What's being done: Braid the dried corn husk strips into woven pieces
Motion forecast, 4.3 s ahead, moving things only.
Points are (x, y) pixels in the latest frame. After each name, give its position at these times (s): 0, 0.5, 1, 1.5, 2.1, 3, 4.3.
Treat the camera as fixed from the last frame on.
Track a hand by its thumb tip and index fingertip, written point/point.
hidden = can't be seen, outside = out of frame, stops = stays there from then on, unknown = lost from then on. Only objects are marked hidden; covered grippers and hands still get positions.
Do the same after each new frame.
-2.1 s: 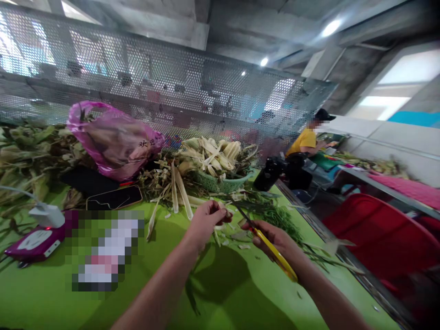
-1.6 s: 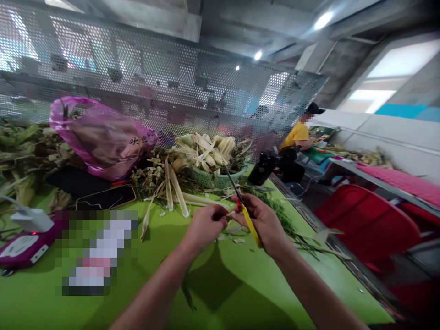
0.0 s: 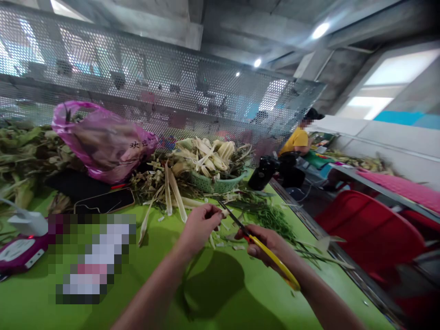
scissors with yellow and red handles: (256, 242) (253, 226) (273, 227) stops
small rolled corn husk piece: (224, 214) (220, 207) (221, 205) (230, 198) (225, 198) (228, 195) (221, 206)
corn husk flower with long tails: (214, 238) (214, 238) (214, 238) (208, 225) (218, 207) (220, 197) (230, 205)
left hand: (224, 214)/(223, 219) (223, 208)/(221, 211) (222, 208)/(221, 205) (205, 218)/(206, 217) (204, 212)/(201, 210) (213, 209)/(213, 203) (226, 209)/(223, 209)
right hand: (245, 246)/(238, 240) (259, 231)/(252, 218) (222, 211)/(219, 210) (232, 198)/(229, 198) (228, 200)/(224, 200) (230, 196)/(228, 196) (227, 206)/(227, 208)

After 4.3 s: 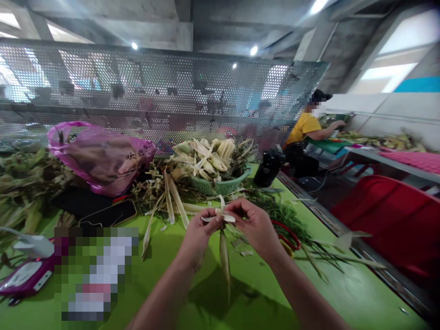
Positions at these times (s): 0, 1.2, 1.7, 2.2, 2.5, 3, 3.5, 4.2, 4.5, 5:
corn husk flower with long tails: (221, 217) (218, 219) (221, 220) (223, 222) (223, 220) (213, 215) (207, 213) (217, 214) (218, 214) (225, 216)
left hand: (225, 216)/(223, 215) (226, 219)/(222, 221) (227, 220)/(224, 220) (230, 229)/(220, 224) (225, 220)/(225, 220) (213, 210)/(211, 210) (208, 212)/(205, 214) (221, 214)/(218, 217) (221, 216)/(218, 219) (224, 219)/(226, 221)
right hand: (226, 212)/(227, 214) (227, 213)/(229, 208) (227, 213)/(228, 214) (227, 214)/(228, 215) (226, 215)/(227, 216) (217, 222)/(218, 219) (211, 226)/(210, 226) (222, 214)/(225, 218) (223, 216)/(225, 217) (227, 215)/(227, 216)

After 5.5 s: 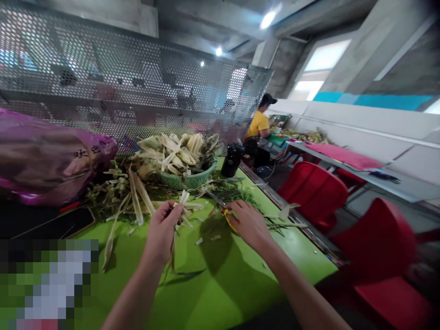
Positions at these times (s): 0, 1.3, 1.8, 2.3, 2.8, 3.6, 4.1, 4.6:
scissors with yellow and red handles: (226, 213) (221, 231) stops
corn husk flower with long tails: (181, 207) (180, 207) (192, 211) (179, 203) (171, 203) (188, 209) (182, 207) (189, 210)
thin tying strand: hidden (239, 191) (214, 189) (186, 193) (205, 207) (192, 209) (194, 210) (195, 215)
left hand: (184, 205)/(182, 211) (183, 205)/(181, 209) (193, 213)/(193, 216) (181, 203)/(181, 205) (174, 200)/(171, 203) (192, 207)/(191, 211) (185, 205)/(184, 208) (192, 210)/(191, 212)
right hand: (228, 215)/(225, 211) (239, 194)/(240, 195) (219, 192)/(220, 192) (197, 191)/(189, 189) (212, 216)/(210, 217) (196, 210)/(198, 211) (199, 209)/(201, 203) (196, 216)/(197, 208)

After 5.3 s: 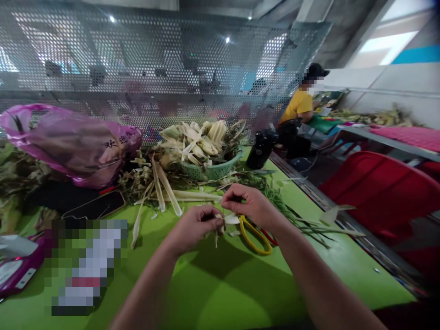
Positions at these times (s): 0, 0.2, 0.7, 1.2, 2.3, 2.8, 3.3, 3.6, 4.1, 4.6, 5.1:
corn husk flower with long tails: (223, 221) (213, 206) (206, 204) (216, 211) (209, 203) (203, 204) (213, 210) (203, 200) (204, 203) (212, 199) (212, 202)
left hand: (224, 221)/(222, 224) (214, 206)/(213, 208) (206, 203)/(204, 206) (217, 212)/(213, 213) (212, 206)/(206, 205) (202, 203)/(201, 204) (216, 213)/(212, 212) (206, 200)/(200, 201) (202, 206)/(206, 205) (212, 205)/(212, 193) (205, 199)/(208, 197)
right hand: (222, 203)/(224, 205) (218, 202)/(221, 205) (213, 210)/(212, 216) (219, 200)/(220, 204) (215, 202)/(215, 205) (215, 211)/(204, 213) (216, 203)/(213, 204) (211, 206)/(210, 210) (213, 206)/(210, 211) (218, 198)/(218, 199) (219, 201)/(220, 200)

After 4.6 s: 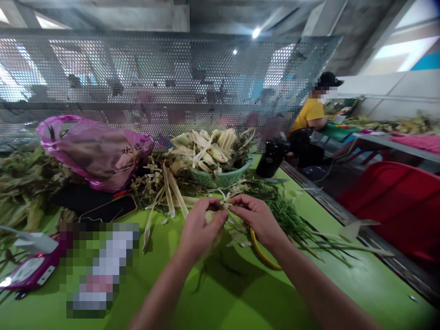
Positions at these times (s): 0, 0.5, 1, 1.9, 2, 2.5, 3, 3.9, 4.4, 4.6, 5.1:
corn husk flower with long tails: (223, 207) (223, 210) (217, 218) (220, 222) (219, 220) (220, 219) (221, 220) (220, 217) (221, 217) (222, 215) (219, 209)
left hand: (224, 214)/(223, 202) (216, 207)/(219, 205) (221, 209)/(221, 209) (226, 213)/(220, 215) (224, 210)/(217, 213) (225, 211)/(220, 213) (221, 219)/(218, 215) (215, 214)/(222, 211) (217, 214)/(222, 212) (218, 213)/(220, 210) (217, 207)/(212, 206)
right hand: (229, 207)/(229, 207) (230, 209)/(231, 209) (223, 216)/(223, 216) (234, 210)/(228, 206) (233, 212)/(229, 212) (231, 212)/(229, 215) (228, 215)/(223, 212) (226, 215)/(220, 209) (226, 214)/(224, 212) (228, 212)/(226, 212) (232, 208)/(233, 208)

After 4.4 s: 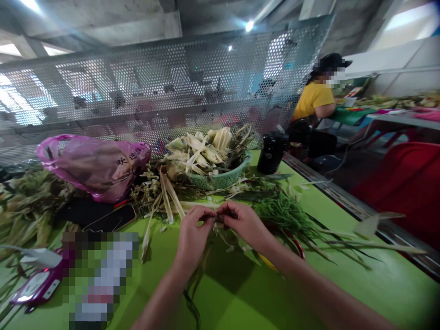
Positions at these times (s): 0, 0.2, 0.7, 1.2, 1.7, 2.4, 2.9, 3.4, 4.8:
left hand: (212, 219)/(217, 216) (213, 217)/(214, 214) (210, 212)/(206, 211) (212, 215)/(208, 214) (211, 215)/(209, 216) (215, 222)/(216, 220) (213, 216)/(209, 216) (212, 217)/(210, 217) (211, 220)/(215, 218)
right hand: (221, 217)/(219, 216) (224, 216)/(222, 216) (227, 211)/(228, 211) (219, 214)/(222, 215) (225, 214)/(224, 216) (218, 214)/(222, 218) (229, 212)/(230, 214) (218, 218)/(214, 216) (221, 218)/(222, 219)

